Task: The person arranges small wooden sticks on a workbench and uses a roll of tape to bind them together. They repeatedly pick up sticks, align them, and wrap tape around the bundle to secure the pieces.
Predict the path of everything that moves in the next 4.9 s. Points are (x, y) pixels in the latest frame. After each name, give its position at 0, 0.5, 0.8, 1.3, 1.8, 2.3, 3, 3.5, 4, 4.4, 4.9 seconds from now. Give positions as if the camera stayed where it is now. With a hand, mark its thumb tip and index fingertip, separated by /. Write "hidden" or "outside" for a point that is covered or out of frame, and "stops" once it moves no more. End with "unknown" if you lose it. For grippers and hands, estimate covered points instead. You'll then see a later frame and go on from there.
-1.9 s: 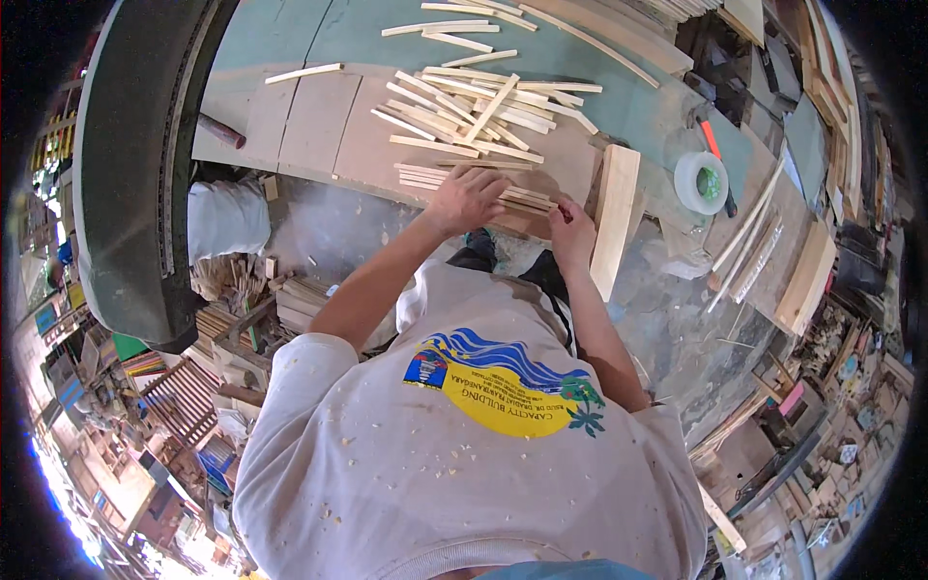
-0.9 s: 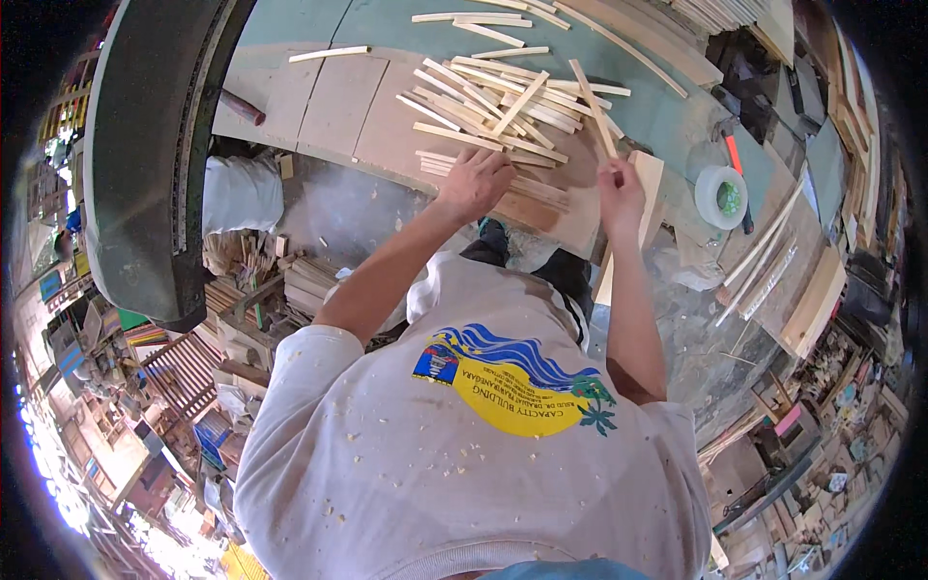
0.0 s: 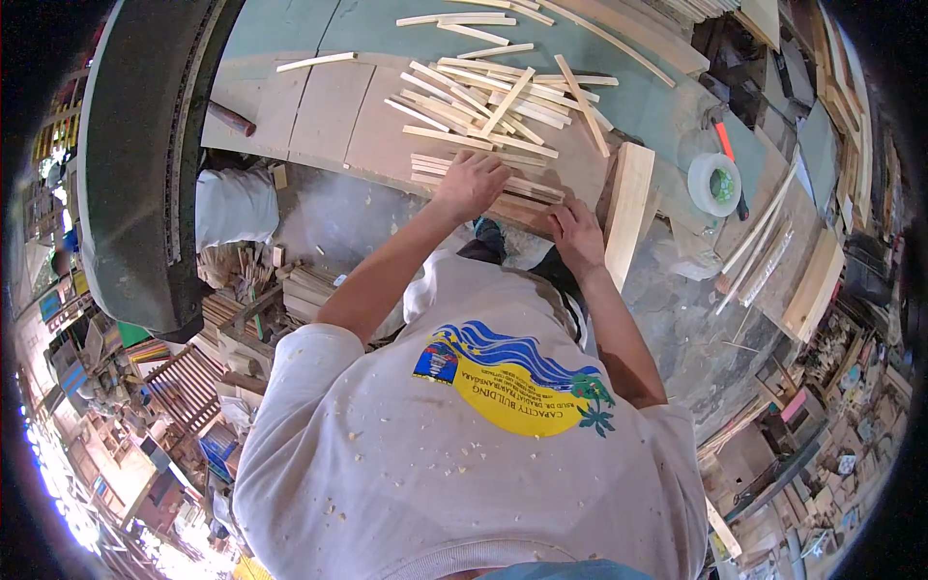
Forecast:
thin wooden stick: (583, 106) (583, 106) (583, 106) (583, 106) (583, 106) (583, 106) (587, 63) (588, 36) stops
pile of loose wooden sticks: (519, 90) (519, 90) (519, 90) (519, 90) (519, 90) (519, 90) (532, 77) (522, 48) (530, 49) stops
right hand: (552, 219)/(556, 213) (558, 220)/(559, 215) (565, 208)/(563, 196) (558, 202)/(557, 187) (560, 201)/(563, 188) (558, 192)/(565, 175) (551, 60)/(551, 41) (562, 61)/(558, 47) (529, 114)/(531, 109) (548, 102)/(552, 95) (543, 96)/(543, 103)

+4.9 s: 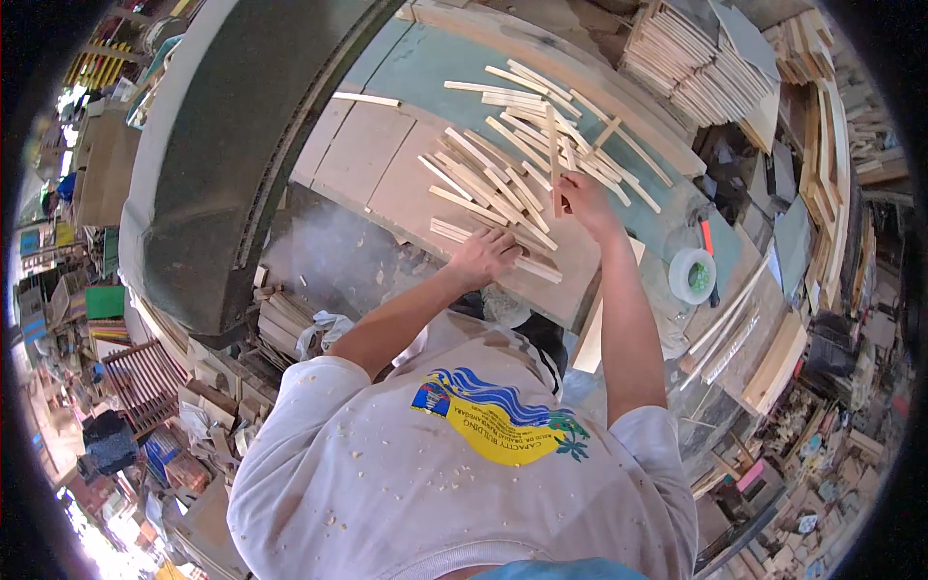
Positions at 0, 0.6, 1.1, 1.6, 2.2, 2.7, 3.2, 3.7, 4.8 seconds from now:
bundle of wooden sticks: (496, 251) (487, 252) (492, 243) (503, 237) (540, 230) (565, 254) (564, 268) (553, 273) (551, 205)
thin wooden stick: (554, 159) (533, 269) hidden hidden hidden hidden hidden hidden hidden
left hand: (511, 266)/(516, 252) (504, 264)/(522, 249) (496, 258)/(513, 240) (519, 245)/(514, 239) (551, 261)/(552, 249) (559, 282)/(556, 261) (556, 280)/(558, 273) (550, 291)/(558, 269) (565, 230)/(558, 231)
right hand: (556, 183)/(554, 188) (568, 303)/(570, 292) (541, 275)/(543, 265) (534, 259)/(541, 245) (545, 255)/(555, 236) (557, 262)/(562, 261) (551, 269)/(557, 277) (538, 281)/(547, 262) (553, 288)/(574, 278)

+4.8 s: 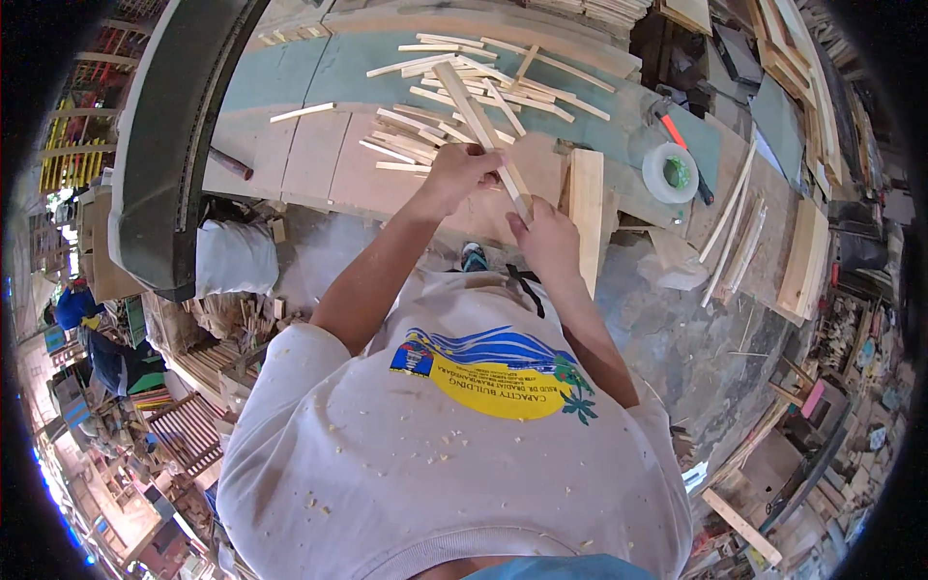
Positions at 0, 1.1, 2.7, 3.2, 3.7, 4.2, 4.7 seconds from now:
bundle of wooden sticks: (483, 138) (472, 129) (527, 227) (542, 175) (510, 209) (544, 215) (545, 216)
left hand: (502, 155)/(500, 161) (461, 124)/(482, 123) (520, 233)/(530, 213) (536, 228)/(529, 217) (530, 250)/(534, 247) (581, 247)/(586, 229) (575, 240)/(579, 234)
right hand: (513, 218)/(535, 205) (539, 223)/(549, 182) (523, 234)/(529, 208) (541, 248)/(556, 224) (549, 280)/(560, 264) (603, 246)/(604, 234) (609, 224)/(616, 205)

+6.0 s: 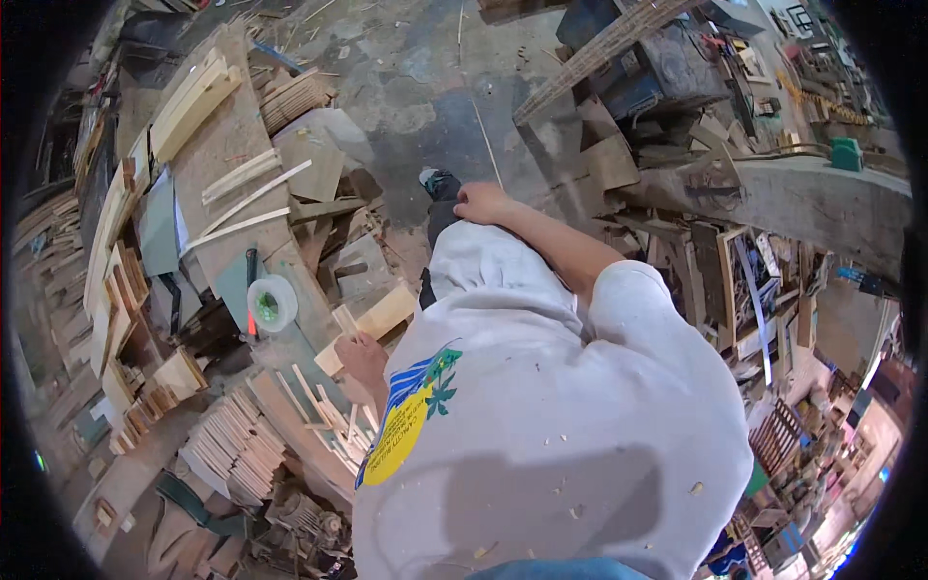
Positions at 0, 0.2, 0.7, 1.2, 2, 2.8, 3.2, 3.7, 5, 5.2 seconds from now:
bundle of wooden sticks: (362, 352) (367, 349) (382, 351) (382, 349) (377, 329) (366, 330) (344, 334) (338, 369) (356, 370) (353, 367)
roll of clear tape: (271, 303) (271, 303) (271, 304) (273, 289) (380, 260) (364, 268) (339, 279) (335, 300) (368, 293) (368, 283)
left hand: (361, 334)/(354, 341) (365, 337)/(358, 341) (380, 326)/(369, 327) (377, 323)/(366, 324) (367, 302)/(357, 305) (354, 310)/(325, 297) (338, 321)/(310, 302) (331, 338)/(313, 319) (355, 331)/(349, 342) (353, 325)/(347, 336)
right hand: (458, 213)/(463, 202) (422, 224)/(420, 208) (291, 303)/(266, 290) (289, 315)/(275, 314) (351, 272)/(359, 270) (346, 276)/(335, 265) (322, 291)/(314, 281) (324, 310)/(308, 307) (325, 295)/(337, 288) (323, 294)/(333, 291)

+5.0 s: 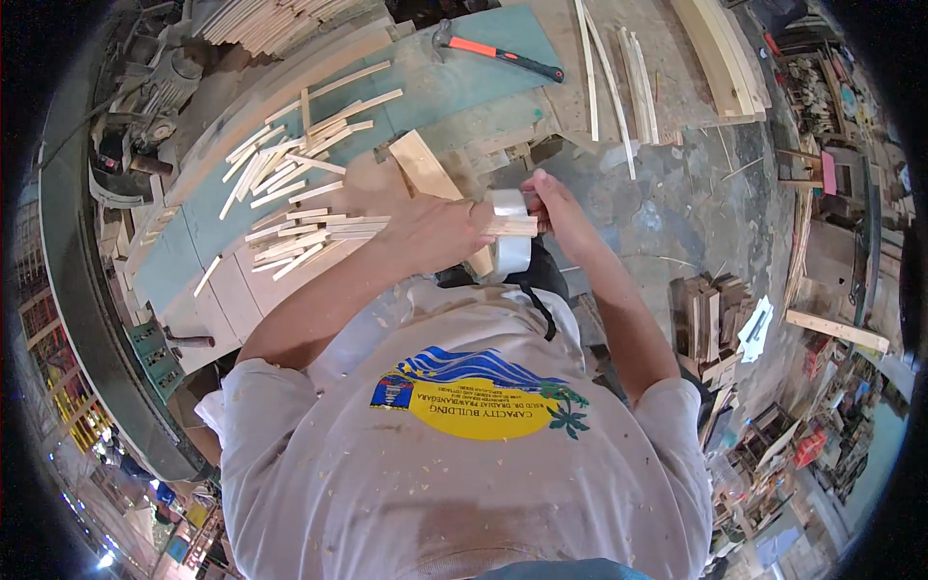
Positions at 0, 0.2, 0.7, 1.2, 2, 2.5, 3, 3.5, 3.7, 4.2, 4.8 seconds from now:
bundle of wooden sticks: (432, 226) (437, 223) (434, 207) (452, 130) (487, 268) (475, 234) (550, 209) (560, 178) (512, 198) (412, 294) (377, 349)
roll of clear tape: (508, 235) (513, 229) (532, 162) (541, 214) (550, 192) (540, 210) (624, 217) (625, 194) (590, 228) (506, 284) (378, 292)
left hand: (488, 241)/(467, 221) (496, 240)/(476, 221) (482, 223)/(471, 207) (483, 139)/(456, 139) (509, 226)/(521, 262) (524, 244)/(509, 235) (575, 230)/(550, 194) (597, 196)/(557, 170) (552, 214)/(511, 193) (425, 285)/(428, 299) (363, 398)/(388, 389)
right hand: (519, 193)/(515, 196) (515, 183)/(505, 181) (542, 115)/(531, 115) (545, 196)/(534, 183) (550, 212)/(540, 205) (571, 233)/(581, 190) (635, 229)/(637, 191) (630, 208)/(607, 122) (581, 222)/(568, 159) (493, 277)/(482, 253) (405, 309)/(360, 268)

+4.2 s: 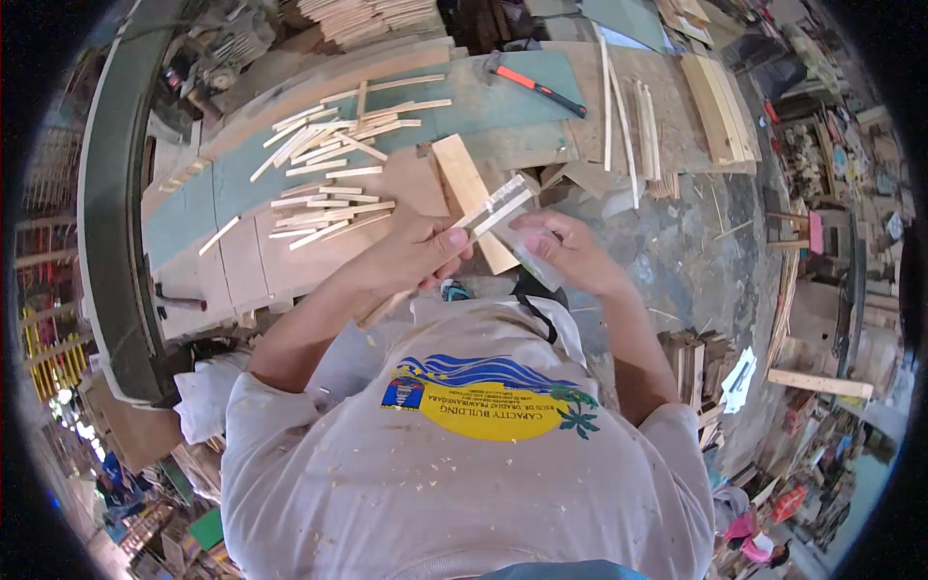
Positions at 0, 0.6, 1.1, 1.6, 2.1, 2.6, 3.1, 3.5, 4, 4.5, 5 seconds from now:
bundle of wooden sticks: (452, 244) (433, 252) (450, 242) (442, 235) (471, 224) (453, 219) (448, 198) (448, 212) (458, 194) (468, 229) (442, 200)
roll of clear tape: (534, 254) (441, 208) (497, 223) (500, 212) (509, 201) (503, 209) (502, 203) (503, 216) (509, 209) (481, 205) (491, 208)
left hand: (471, 230)/(462, 258) (408, 297)/(428, 303) (456, 243)/(441, 242) (467, 238)/(453, 252) (485, 231)/(475, 235) (475, 240)/(460, 263) (463, 224)/(439, 221) (446, 229)/(458, 238) (468, 222)/(442, 221) (472, 242)/(477, 263) (463, 227)/(435, 223)
right hand: (526, 242)/(514, 228) (470, 216)/(423, 194) (476, 193)/(467, 195) (481, 206)/(477, 175) (487, 188)/(473, 174) (472, 206)/(460, 172) (455, 185)/(455, 169) (467, 213)/(451, 177) (467, 191)/(462, 180) (485, 207)/(455, 184) (452, 206)/(453, 184)

